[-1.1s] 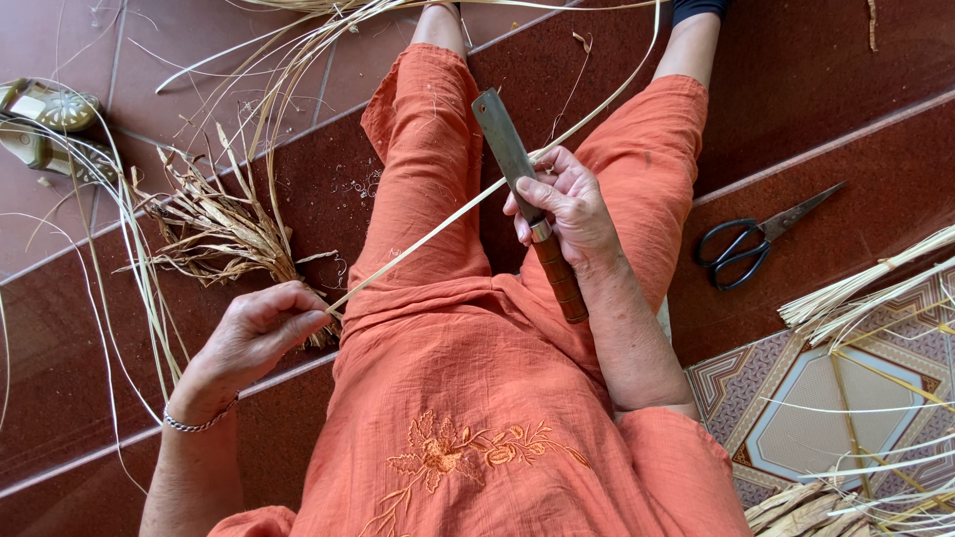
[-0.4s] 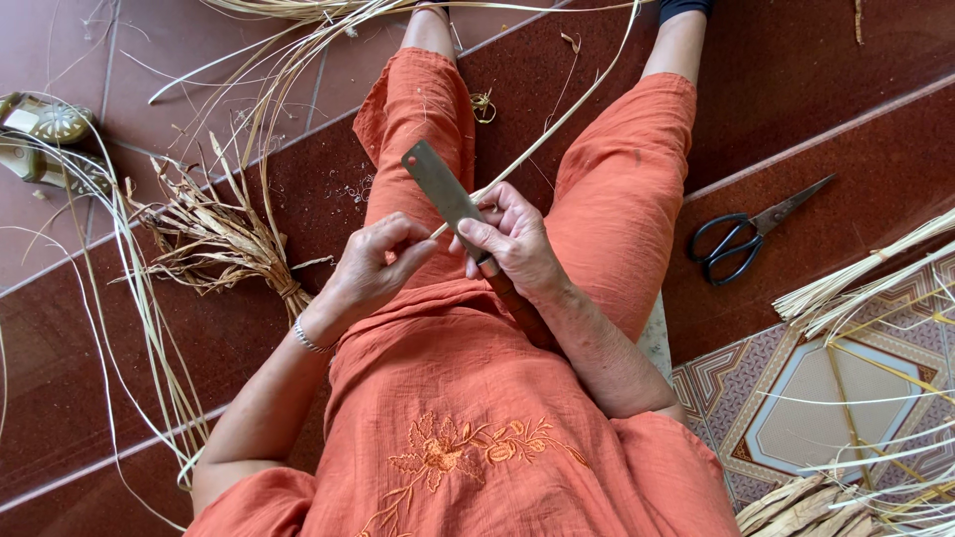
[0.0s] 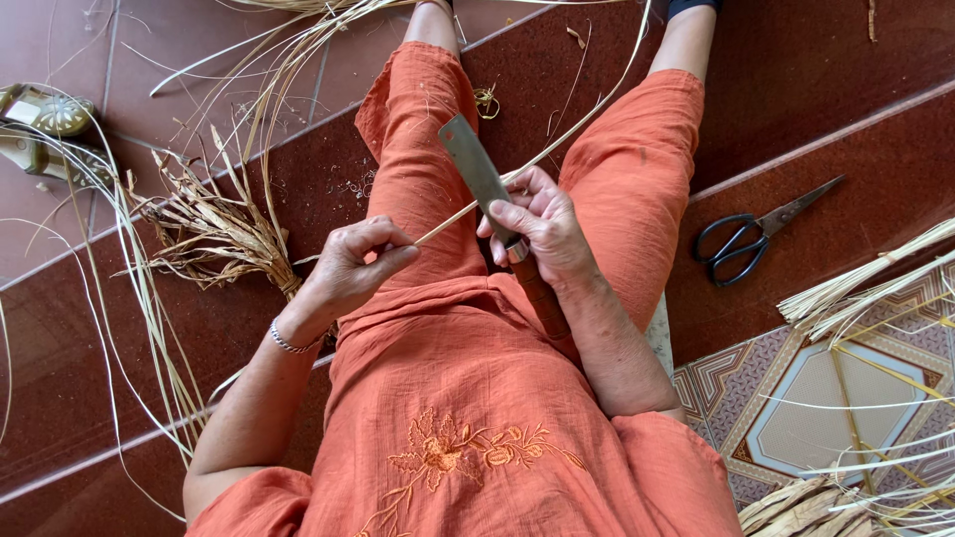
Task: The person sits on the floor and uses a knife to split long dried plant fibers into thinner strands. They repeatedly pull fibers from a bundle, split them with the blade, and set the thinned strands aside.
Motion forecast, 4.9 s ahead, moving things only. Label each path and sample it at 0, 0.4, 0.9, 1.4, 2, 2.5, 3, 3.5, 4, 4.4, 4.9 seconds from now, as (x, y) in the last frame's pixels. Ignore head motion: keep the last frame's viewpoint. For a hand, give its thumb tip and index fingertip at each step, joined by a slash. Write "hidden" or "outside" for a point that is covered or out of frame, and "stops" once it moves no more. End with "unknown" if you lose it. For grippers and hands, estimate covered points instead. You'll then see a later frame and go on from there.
wooden-handled knife: (504, 227) (536, 210) (526, 215) (518, 224) (604, 200) (600, 202) (587, 217) (609, 212) (660, 207) (587, 214) (584, 223)
long pale fiber strand: (515, 175) (502, 186) (493, 189) (531, 171) (539, 163) (544, 167) (567, 151) (589, 152) (614, 152) (647, 131) (679, 127)
left hand: (416, 254)/(411, 253) (364, 276)/(362, 273) (373, 271)/(382, 244) (410, 231)/(406, 228) (377, 228)/(378, 225) (380, 240)/(380, 238) (511, 186)/(508, 161) (516, 139)/(518, 147) (381, 120)/(392, 137) (605, 174)/(610, 88) (641, 90)/(632, 97)
right hand: (498, 201)/(500, 189) (533, 181)/(538, 166) (522, 186)/(528, 175) (514, 197)/(519, 184) (617, 166)/(618, 141) (611, 162)/(588, 118) (595, 185)/(580, 137) (620, 186)/(610, 138) (687, 185)/(678, 133) (596, 187)/(595, 146) (588, 194)/(584, 150)

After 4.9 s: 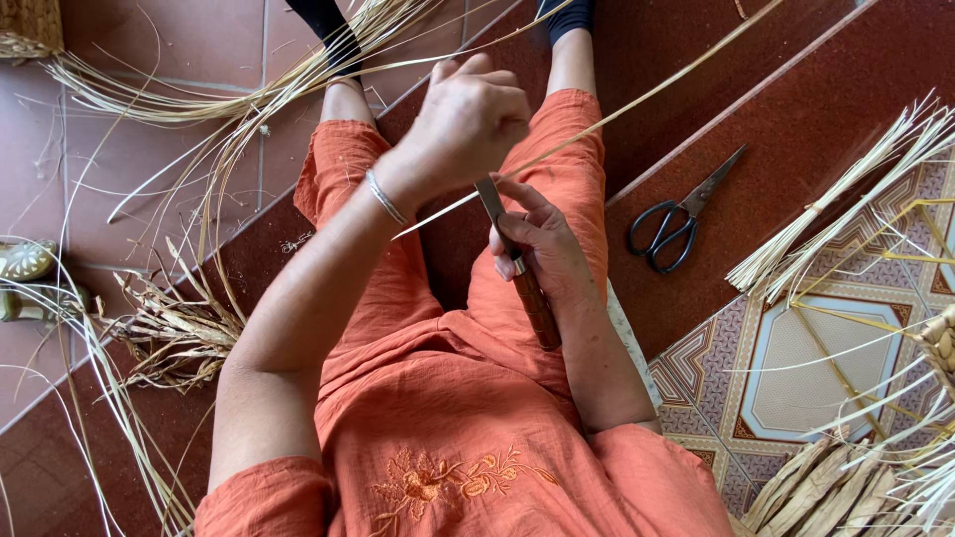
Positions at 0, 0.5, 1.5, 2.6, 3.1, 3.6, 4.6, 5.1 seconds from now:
wooden-handled knife: (510, 246) (529, 242) (596, 205) (512, 248) (632, 255) (651, 339) (667, 316) (675, 304)
black-handled scissors: (688, 207) (688, 207) (688, 207) (688, 207) (688, 207) (688, 207) (688, 207) (679, 183)
long pale fiber strand: (567, 142) (518, 132) (555, 157) hidden (495, 147) (482, 154) (443, 160) (391, 206)
left hand: (521, 119)/(515, 127) (491, 138)/(492, 147) (284, 220)/(277, 210) (56, 60)/(51, 22) (420, 188)/(420, 185) (430, 197)/(429, 194) (414, 218)/(419, 182) (254, 315)/(271, 320)
right hand: (505, 220)/(493, 181) (537, 215)/(515, 167) (615, 168)/(600, 129) (511, 208)/(484, 181) (636, 229)/(641, 201) (649, 310)/(666, 297) (644, 219)/(686, 199) (661, 201)/(706, 172)

